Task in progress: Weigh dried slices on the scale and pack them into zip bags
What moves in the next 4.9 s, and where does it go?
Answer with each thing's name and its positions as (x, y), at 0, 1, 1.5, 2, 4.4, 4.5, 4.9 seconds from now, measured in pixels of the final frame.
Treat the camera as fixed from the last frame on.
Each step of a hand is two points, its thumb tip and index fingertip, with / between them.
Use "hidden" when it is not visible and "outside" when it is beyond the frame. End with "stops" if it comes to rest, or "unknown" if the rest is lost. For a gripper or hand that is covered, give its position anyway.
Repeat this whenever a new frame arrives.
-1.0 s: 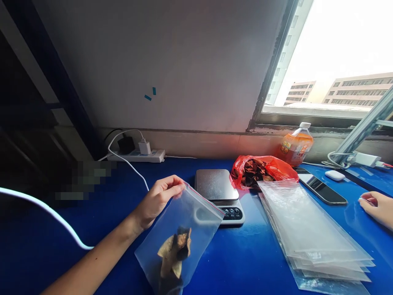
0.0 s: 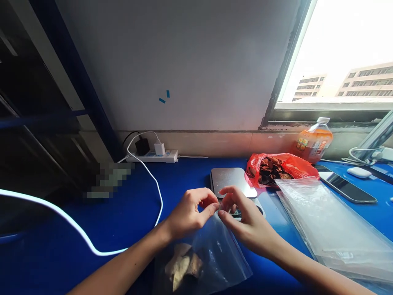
clear zip bag with dried slices: (203, 256) (189, 236) (176, 200) (198, 237) (178, 192) (179, 191) (187, 192)
left hand: (219, 207)/(218, 212) (204, 183)/(202, 191) (174, 163)/(172, 166) (210, 196)/(207, 199) (176, 175)/(168, 175) (177, 175)/(169, 175) (191, 176)/(187, 168)
right hand: (221, 209)/(220, 200) (224, 220)/(221, 209) (226, 209)/(223, 200) (223, 214)/(224, 223) unknown

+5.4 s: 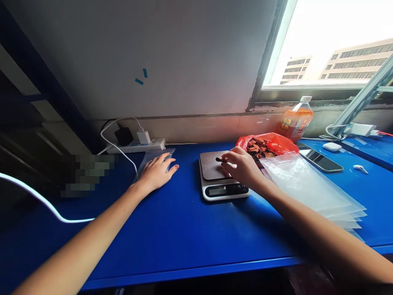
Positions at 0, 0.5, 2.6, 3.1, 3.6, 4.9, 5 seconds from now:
clear zip bag with dried slices: (155, 159) (164, 158) stops
long brown dried slice: (220, 160) (220, 161) (228, 163) stops
small brown dried slice: hidden hidden (263, 127) (229, 143) (221, 153) stops
right hand: (222, 163)/(221, 162) (224, 165)/(221, 167) (266, 128)/(263, 131) (233, 144)/(230, 143) (227, 148)/(222, 144) unknown

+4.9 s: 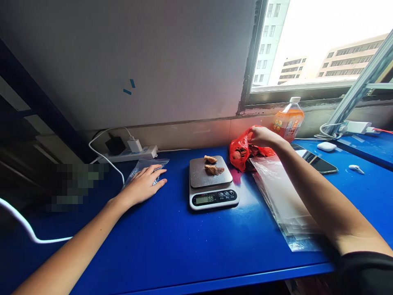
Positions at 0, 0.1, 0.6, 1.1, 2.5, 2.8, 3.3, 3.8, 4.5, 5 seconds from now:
curved tan dried slice: hidden hidden hidden (240, 142) (176, 180) (176, 182) (179, 185) stops
left hand: (165, 179)/(166, 171) (165, 179)/(166, 171) (165, 179)/(166, 170) (165, 179)/(166, 171) (169, 183)/(173, 182) (172, 186)/(176, 184) (175, 187)/(178, 185) stops

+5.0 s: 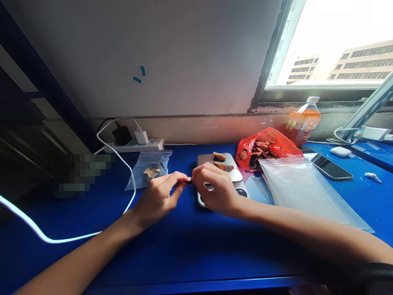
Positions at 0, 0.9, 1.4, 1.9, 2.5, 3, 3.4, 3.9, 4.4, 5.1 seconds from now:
curved tan dried slice: (190, 180) (190, 180) (190, 182) (189, 181) (190, 184) (190, 178) (190, 178) (193, 172) (208, 164) (208, 164)
left hand: (185, 182)/(190, 183) (186, 181)/(188, 181) (185, 181)/(188, 184) (185, 181)/(187, 182) (185, 183)/(189, 185) (184, 181)/(188, 183) (184, 178)/(188, 181) (185, 172)/(188, 174) (201, 164)/(204, 166) (186, 178)/(189, 174)
right hand: (200, 180)/(203, 193) (199, 176)/(199, 182) (200, 183)/(198, 189) (197, 178)/(193, 181) (199, 182)/(196, 187) (200, 184)/(193, 193) (201, 186)/(194, 193) (214, 153)/(205, 156) (336, 93)/(341, 89) (316, 103)/(312, 106)

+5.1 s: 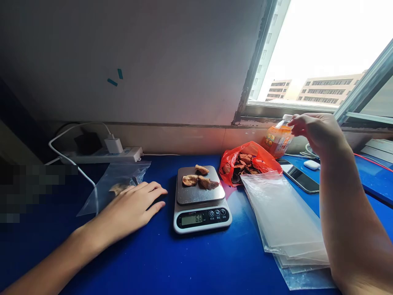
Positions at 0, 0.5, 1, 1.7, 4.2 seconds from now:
left hand: (163, 199)/(167, 192) (160, 206)/(167, 192) stops
right hand: (292, 123)/(288, 125) (247, 154)/(239, 154) (234, 160)/(236, 163) (234, 156)/(236, 158) (251, 162)/(249, 163)

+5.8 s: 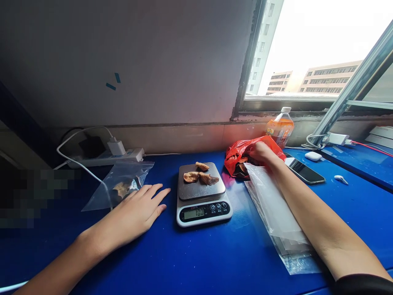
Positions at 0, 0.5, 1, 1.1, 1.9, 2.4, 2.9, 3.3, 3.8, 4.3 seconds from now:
empty clear zip bag: (274, 203) (274, 203) (282, 204) (281, 206) (262, 248) (209, 275) (202, 279) (195, 284) (186, 287) outside
left hand: (163, 203)/(169, 190) (163, 204)/(170, 190) (163, 204)/(169, 190) (163, 204)/(169, 189) (169, 206)/(184, 196) (199, 253)/(209, 243) (193, 255)/(197, 263) (180, 280)/(196, 275) (164, 270)/(150, 275) (166, 246)/(170, 261)

